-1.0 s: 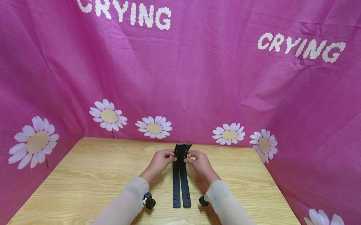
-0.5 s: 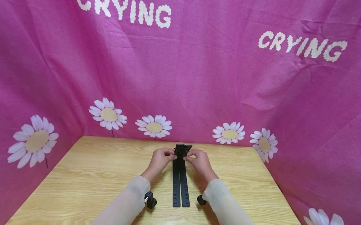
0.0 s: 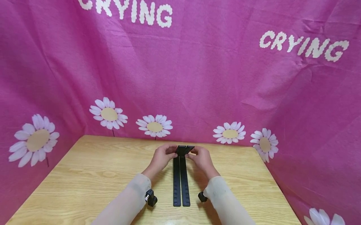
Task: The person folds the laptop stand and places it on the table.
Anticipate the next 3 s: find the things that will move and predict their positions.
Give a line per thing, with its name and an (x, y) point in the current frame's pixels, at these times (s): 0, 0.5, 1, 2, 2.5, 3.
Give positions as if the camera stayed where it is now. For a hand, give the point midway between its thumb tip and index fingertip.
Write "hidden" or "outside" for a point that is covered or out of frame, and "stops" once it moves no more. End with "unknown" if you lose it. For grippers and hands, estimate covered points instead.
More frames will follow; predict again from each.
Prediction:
left hand: (180, 149) (181, 151) (181, 155) (181, 166) (180, 172) (179, 173)
right hand: (188, 152) (188, 154) (187, 156) (186, 166) (186, 171) (186, 173)

